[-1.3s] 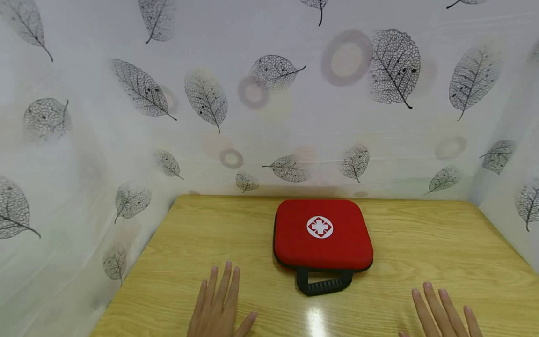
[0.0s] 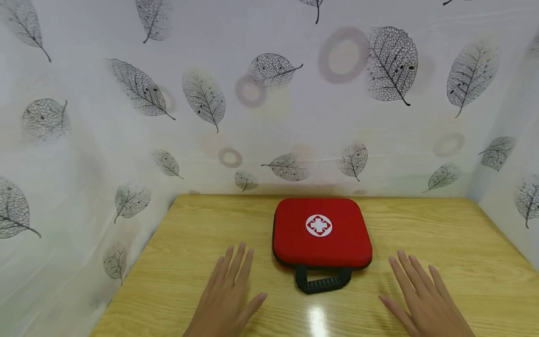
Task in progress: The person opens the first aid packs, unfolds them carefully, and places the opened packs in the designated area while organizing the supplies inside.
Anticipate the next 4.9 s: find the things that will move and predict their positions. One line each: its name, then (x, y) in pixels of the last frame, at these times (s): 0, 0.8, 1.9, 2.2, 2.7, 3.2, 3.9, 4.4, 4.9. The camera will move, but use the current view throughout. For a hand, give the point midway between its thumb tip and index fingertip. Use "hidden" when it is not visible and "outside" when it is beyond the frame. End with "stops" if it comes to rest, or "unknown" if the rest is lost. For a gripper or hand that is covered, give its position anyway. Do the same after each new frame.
red first aid case with black handle: (322, 233) (322, 233) (322, 233) (322, 234) (320, 238) (317, 242) stops
left hand: (258, 273) (290, 247) (322, 233) (323, 236) unknown
right hand: (383, 280) (373, 252) (368, 234) (370, 229) (369, 224) (364, 218) (357, 215) (352, 214) (350, 213)

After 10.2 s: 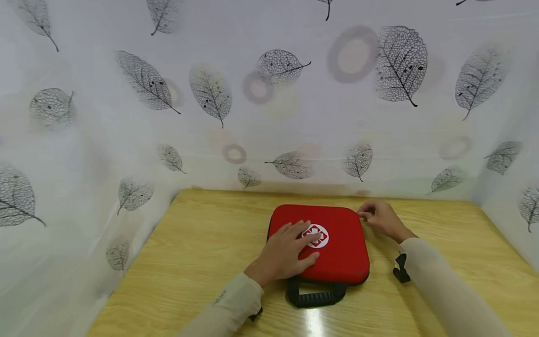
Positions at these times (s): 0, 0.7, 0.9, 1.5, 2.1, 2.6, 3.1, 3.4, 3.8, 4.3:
right hand: (359, 215) (362, 221) (363, 222) (367, 228) (365, 226) (361, 222) (363, 226) (365, 231) (369, 240) (372, 245)

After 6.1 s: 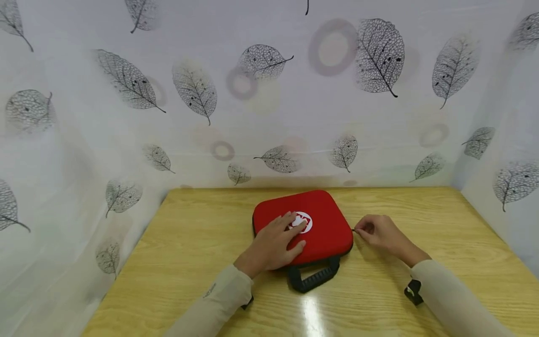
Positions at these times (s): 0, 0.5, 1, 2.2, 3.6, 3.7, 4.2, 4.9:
red first aid case with black handle: (303, 229) (299, 231) (297, 234) (298, 235) (297, 235) (298, 235) (298, 235) (293, 234)
right hand: (357, 232) (349, 221) (345, 214) (351, 222) (357, 232) (357, 232) (357, 234) (349, 222)

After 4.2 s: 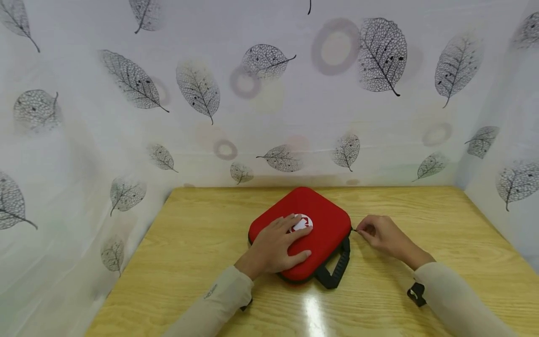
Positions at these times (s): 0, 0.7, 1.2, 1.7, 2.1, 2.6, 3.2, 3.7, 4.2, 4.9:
right hand: (359, 233) (351, 221) (345, 213) (339, 209) (338, 209) (339, 210) (341, 213) (345, 219) (345, 214) (342, 213)

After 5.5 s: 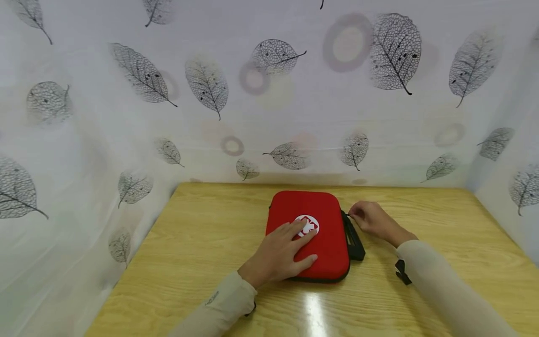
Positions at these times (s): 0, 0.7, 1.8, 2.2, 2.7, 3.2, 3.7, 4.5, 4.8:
right hand: (351, 217) (354, 225) (358, 232) (359, 238) (362, 244) (363, 247) (363, 249) (363, 254) (362, 248)

